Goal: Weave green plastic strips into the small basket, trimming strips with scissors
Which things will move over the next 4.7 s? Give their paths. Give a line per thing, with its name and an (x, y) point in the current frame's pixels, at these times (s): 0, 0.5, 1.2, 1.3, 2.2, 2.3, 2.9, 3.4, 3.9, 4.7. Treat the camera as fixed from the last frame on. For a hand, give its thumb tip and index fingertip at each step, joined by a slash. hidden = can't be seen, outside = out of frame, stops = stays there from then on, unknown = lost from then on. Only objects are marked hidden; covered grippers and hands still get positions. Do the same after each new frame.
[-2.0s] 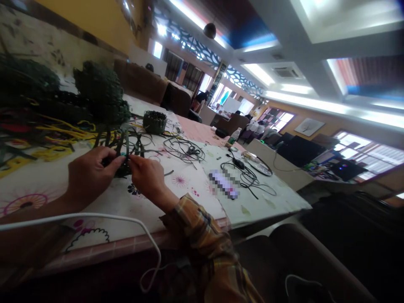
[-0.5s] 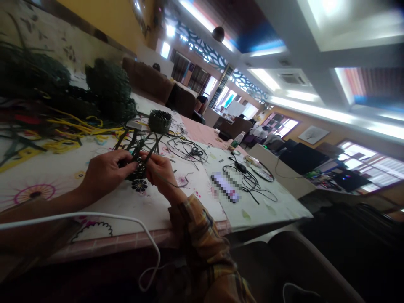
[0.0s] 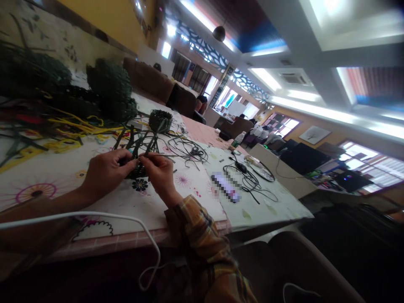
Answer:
long green plastic strip: (149, 150) (149, 147) (152, 157) (154, 159) (159, 159) (159, 159) (158, 160) (150, 171) (154, 170) (158, 170)
right hand: (140, 157)/(140, 158) (142, 160)/(147, 164) (152, 154)/(148, 163) (154, 154)/(150, 163) (154, 158)/(152, 168) (153, 159)/(151, 168) (152, 162)/(152, 168) (146, 171)/(148, 175) (150, 170)/(149, 174) (160, 161)/(159, 166)

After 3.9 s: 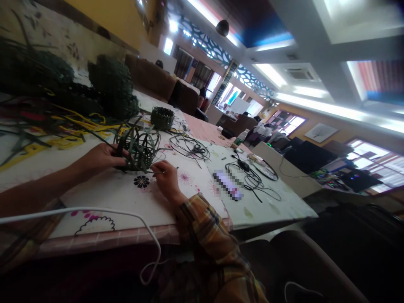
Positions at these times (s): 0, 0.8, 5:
unfinished green woven basket: (137, 153) (135, 161) (129, 154)
long green plastic strip: (155, 167) (159, 167) (172, 177)
left hand: (129, 161)/(130, 158) (133, 165)/(131, 164) (135, 156)/(131, 156)
right hand: (151, 167)/(150, 171) (161, 157)/(160, 163) (142, 157)/(143, 163)

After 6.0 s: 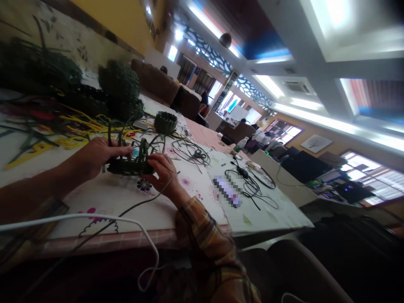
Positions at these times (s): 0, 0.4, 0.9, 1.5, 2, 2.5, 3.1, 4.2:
unfinished green woven basket: (132, 161) (141, 155) (146, 155) (146, 157) (145, 157) (145, 159) (143, 161) (151, 165)
long green plastic strip: (155, 197) (158, 202) (160, 200) (161, 202) (160, 203) (161, 203) (160, 205) (181, 199)
right hand: (137, 176)/(143, 166) (147, 168)/(151, 161) (151, 165)/(154, 158) (150, 167)/(155, 160) (148, 168)/(152, 160) (149, 169)/(152, 161) (147, 171)/(149, 161) (162, 163)/(160, 167)

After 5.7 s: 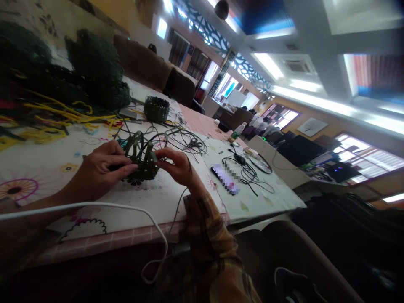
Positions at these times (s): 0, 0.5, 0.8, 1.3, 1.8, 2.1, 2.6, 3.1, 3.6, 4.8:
unfinished green woven basket: (141, 161) (139, 158) (136, 158) (137, 158) (137, 156) stops
long green plastic strip: (184, 190) (180, 189) (172, 193) (173, 195) (173, 192) (174, 190) (174, 185) (174, 183) (176, 181) (172, 180)
left hand: (135, 165)/(133, 171) (133, 161)/(130, 168) (133, 160)/(129, 169) (133, 161)/(132, 168) (133, 161)/(131, 167) (133, 159)/(131, 165) (132, 157)/(130, 164) (131, 155)/(130, 164) (132, 156)/(131, 164) (131, 153)/(129, 162)
right hand: (155, 161)/(151, 159) (150, 163)/(148, 163) (148, 162)/(146, 161) (153, 164)/(150, 164) (145, 159)/(148, 161) (148, 157)/(147, 159) (149, 153)/(151, 157) (151, 153)/(150, 155) (155, 153)/(151, 154) (149, 153)/(150, 160)

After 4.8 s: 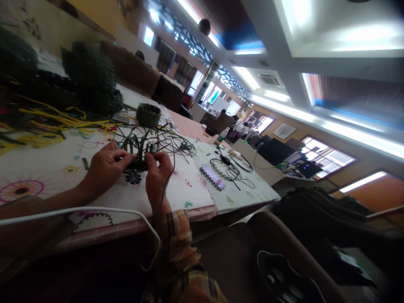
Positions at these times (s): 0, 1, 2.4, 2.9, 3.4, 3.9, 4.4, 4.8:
long green plastic strip: (170, 176) (165, 174) (173, 173) (162, 172) (162, 175) (174, 176) (173, 174) (176, 175)
right hand: (150, 154)/(150, 160) (148, 157)/(155, 161) (147, 155)/(151, 154) (142, 153)/(150, 146) (154, 161)/(149, 161) (158, 159)/(159, 166) (161, 154)/(162, 153) (165, 141)/(158, 146)

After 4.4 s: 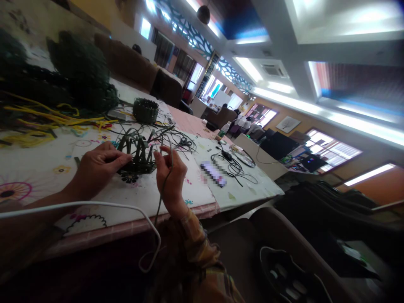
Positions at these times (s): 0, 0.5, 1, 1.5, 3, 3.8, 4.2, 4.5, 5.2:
long green plastic strip: (169, 173) (172, 174) (173, 172) (172, 171) (177, 171) (176, 170) (170, 180) (176, 180) (177, 170)
left hand: (130, 156)/(128, 162) (129, 156)/(128, 162) (117, 149)/(122, 161) (120, 147)/(126, 160) (129, 154)/(127, 161) (129, 153)/(129, 158) (134, 156)/(134, 164) (132, 153)/(132, 158) (137, 148)/(132, 155)
right hand: (156, 152)/(157, 150) (158, 137)/(152, 143) (162, 138)/(154, 143) (165, 140)/(157, 146) (166, 142)/(159, 147) (153, 156)/(155, 158) (154, 157)/(154, 163) (156, 157)/(157, 162) (149, 149)/(152, 149)

